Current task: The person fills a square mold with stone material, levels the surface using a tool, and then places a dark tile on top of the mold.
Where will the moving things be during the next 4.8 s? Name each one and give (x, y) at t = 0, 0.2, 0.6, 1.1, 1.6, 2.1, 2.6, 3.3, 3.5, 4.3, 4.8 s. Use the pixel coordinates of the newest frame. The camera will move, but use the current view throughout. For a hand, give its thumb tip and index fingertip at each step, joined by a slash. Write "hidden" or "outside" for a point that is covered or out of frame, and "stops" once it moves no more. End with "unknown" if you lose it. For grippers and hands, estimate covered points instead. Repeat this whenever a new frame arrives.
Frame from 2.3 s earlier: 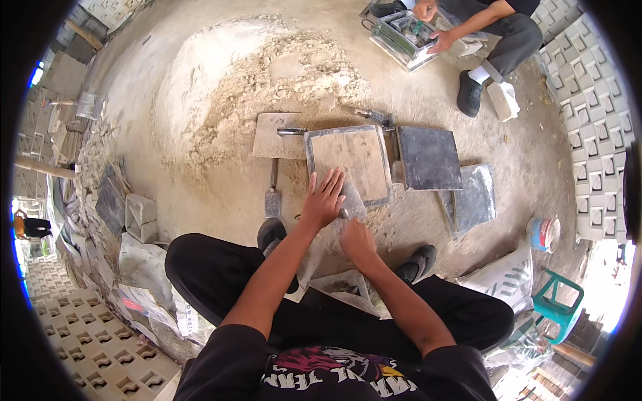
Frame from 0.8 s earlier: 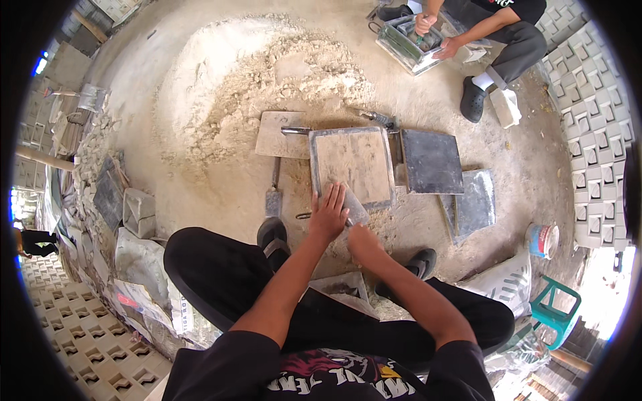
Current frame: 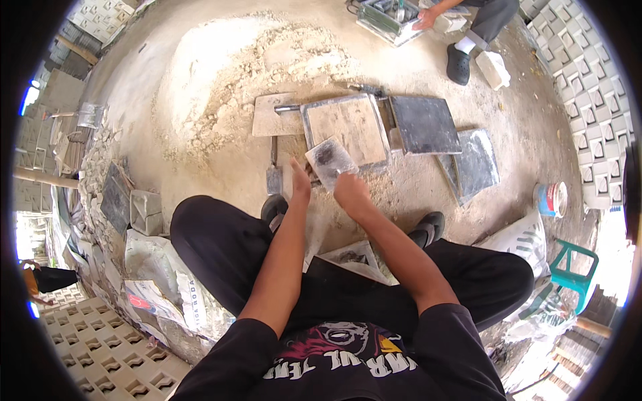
rectangular metal paddle with dark spot: (331, 163) (364, 152) (341, 177) (346, 190) (362, 118) (328, 77) (330, 77) (344, 153) (346, 142) (329, 130) (333, 135)
left hand: (289, 158)/(304, 159) (290, 155)/(308, 157) (289, 158)/(308, 161) (295, 154)/(303, 159) (304, 149)/(303, 154) (306, 126)/(300, 128) (304, 125)/(301, 127) (295, 151)/(300, 155) (294, 150)/(300, 155) (286, 146)/(309, 140) (287, 147)/(310, 141)
right hand: (343, 179)/(345, 183) (370, 173)/(372, 174) (348, 199)/(350, 200) (359, 212)/(361, 209) (366, 136)/(381, 144) (338, 81)/(338, 80) (344, 85)/(355, 85) (369, 176)/(372, 172) (367, 168)/(371, 165) (330, 155)/(336, 145) (332, 160)/(334, 154)

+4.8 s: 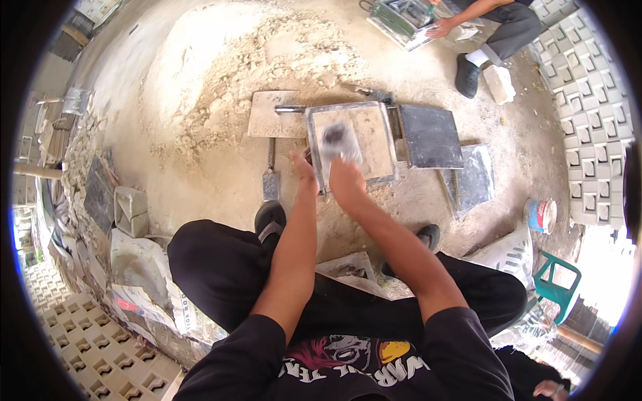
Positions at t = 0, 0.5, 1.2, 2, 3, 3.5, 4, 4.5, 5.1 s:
rectangular metal paddle with dark spot: (339, 143) (379, 164) (347, 177) (410, 168) (336, 143) (333, 85) (325, 81) (343, 112) (346, 104)
left hand: (288, 151)/(311, 145) (289, 151)/(307, 148) (294, 152)/(306, 150) (295, 148)/(304, 146) (294, 144)/(305, 147) (308, 136)/(313, 150) stops
right hand: (336, 170)/(338, 164) (378, 192)/(382, 184) (349, 205)/(357, 198) (401, 197)/(403, 189) (343, 154)/(345, 155) (349, 85)/(348, 84) (345, 90)/(349, 89) (359, 115)/(360, 118) (360, 125)/(365, 121)

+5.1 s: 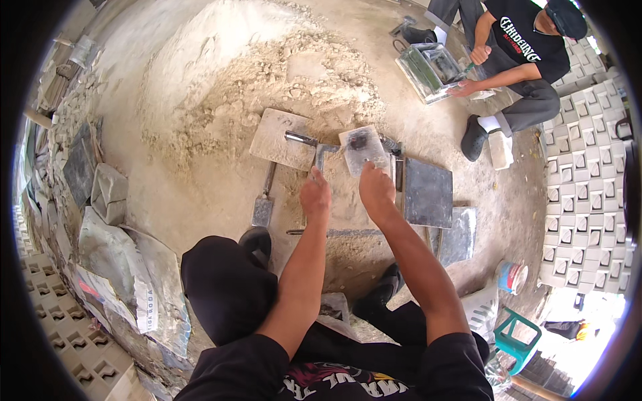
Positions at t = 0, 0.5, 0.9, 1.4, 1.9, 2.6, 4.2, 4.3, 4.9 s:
rectangular metal paddle with dark spot: (362, 149) (361, 151) (343, 178) (347, 170) (333, 233) (373, 211) (437, 232) (436, 222) (422, 167)
left hand: (316, 169)/(317, 180) (317, 169)/(315, 180) (296, 174)/(311, 174) (291, 174)/(308, 170) (280, 170)/(297, 168) (313, 187)/(303, 182) (313, 177)/(306, 184) (304, 174)/(303, 182) (319, 187)/(304, 193)
right hand: (370, 174)/(375, 171) (368, 176)/(370, 170) (347, 205)/(346, 203) (341, 189)/(342, 188) (332, 257)/(331, 253) (368, 236)/(369, 223) (430, 248)/(439, 245) (428, 240)/(436, 238) (414, 197)/(425, 192)

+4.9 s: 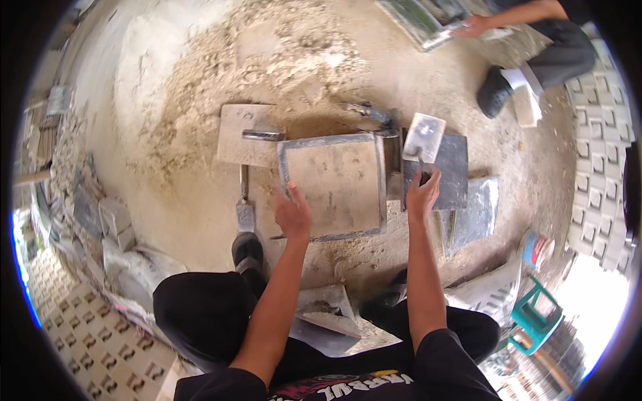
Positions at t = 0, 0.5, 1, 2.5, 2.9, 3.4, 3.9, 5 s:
flat square float with handle: (249, 134) (249, 134) (249, 134) (249, 134) (249, 134) (254, 132) (209, 66) (208, 69)
small long-handled metal tamper: (245, 204) (245, 204) (245, 204) (245, 204) (245, 204) (250, 199) (246, 126) (242, 118)
right hand: (416, 175)/(430, 168) (385, 228)/(409, 201) unknown

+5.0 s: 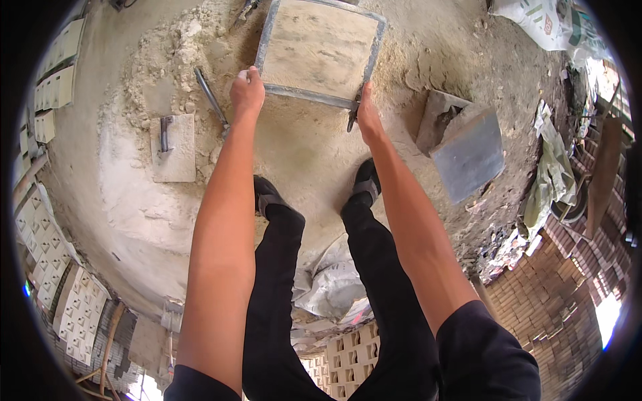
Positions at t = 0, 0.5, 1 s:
square metal mold filled with sand mix: (319, 50) (323, 64) (320, 123)
left hand: (256, 64)/(255, 73) (259, 85)/(260, 92) (263, 153)/(265, 160)
right hand: (373, 85)/(360, 98) (375, 98)/(364, 115) (374, 148)/(363, 164)

